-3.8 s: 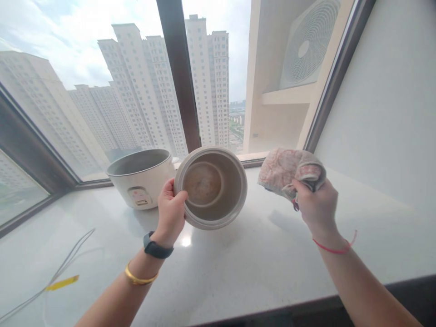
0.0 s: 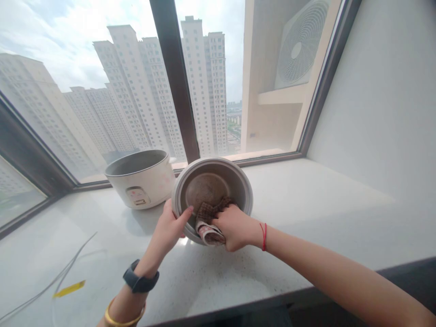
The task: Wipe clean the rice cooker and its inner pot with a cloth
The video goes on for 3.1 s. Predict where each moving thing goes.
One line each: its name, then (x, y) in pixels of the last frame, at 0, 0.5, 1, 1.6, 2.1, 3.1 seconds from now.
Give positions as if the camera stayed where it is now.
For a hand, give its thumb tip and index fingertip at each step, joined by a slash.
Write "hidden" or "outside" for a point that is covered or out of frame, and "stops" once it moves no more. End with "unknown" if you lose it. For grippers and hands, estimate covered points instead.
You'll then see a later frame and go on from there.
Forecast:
metal inner pot: (213, 200) (209, 201) (218, 206) (214, 201) (219, 211) (220, 219)
pink patterned cloth: (211, 223) (204, 224) (227, 226) (208, 227) (225, 229) (212, 181)
left hand: (193, 205)/(183, 201) (183, 211)/(180, 202) (192, 194)/(194, 193) (195, 217)/(167, 201) (185, 211)/(178, 183) (185, 211)/(179, 184)
right hand: (226, 244)/(217, 231) (217, 249)/(202, 228) (245, 240)/(234, 230) (219, 248)/(210, 235) (233, 258)/(226, 232) (221, 186)/(203, 185)

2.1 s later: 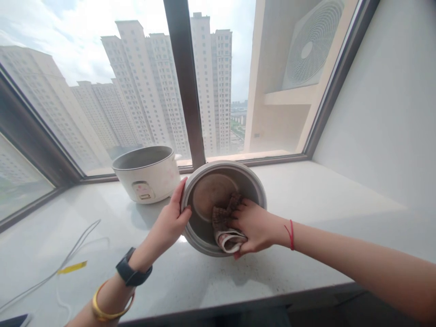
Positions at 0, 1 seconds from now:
pink patterned cloth: (228, 226) (216, 178)
right hand: (235, 255)/(229, 230) (226, 184)/(208, 182)

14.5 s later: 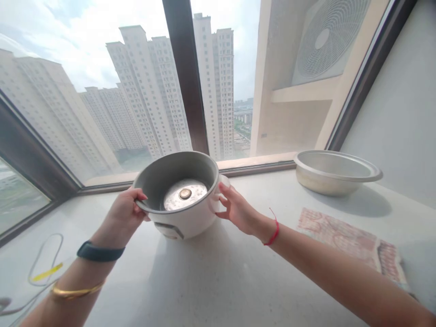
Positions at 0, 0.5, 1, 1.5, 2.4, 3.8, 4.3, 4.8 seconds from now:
white rice cooker body: (179, 193) (210, 198) (208, 209) (203, 215) hidden (222, 223) (220, 225) (220, 230)
pink patterned cloth: (351, 243) (351, 243) (348, 258) (365, 270) (260, 261) (234, 304) (235, 303) (252, 278)
left hand: (147, 196)/(138, 194) (180, 206)/(179, 186) (172, 235)/(170, 199) (168, 252)/(161, 212) unknown
right hand: (220, 183)/(215, 180) (255, 198)/(247, 193) (300, 234)/(306, 217) (343, 291)/(327, 246) (249, 245)/(238, 227) outside/(216, 267) (254, 297)/(224, 272) (257, 261)/(235, 262)

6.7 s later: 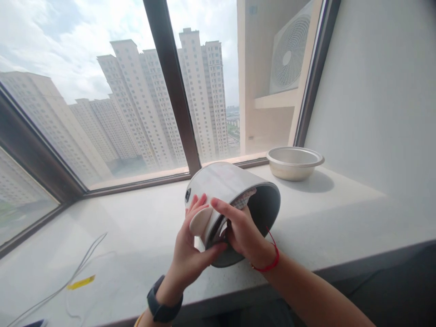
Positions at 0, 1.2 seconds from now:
white rice cooker body: (232, 211) (215, 212)
left hand: (223, 243)/(207, 205) (191, 182)/(193, 169)
right hand: (211, 199)/(209, 194) (239, 202)/(240, 192)

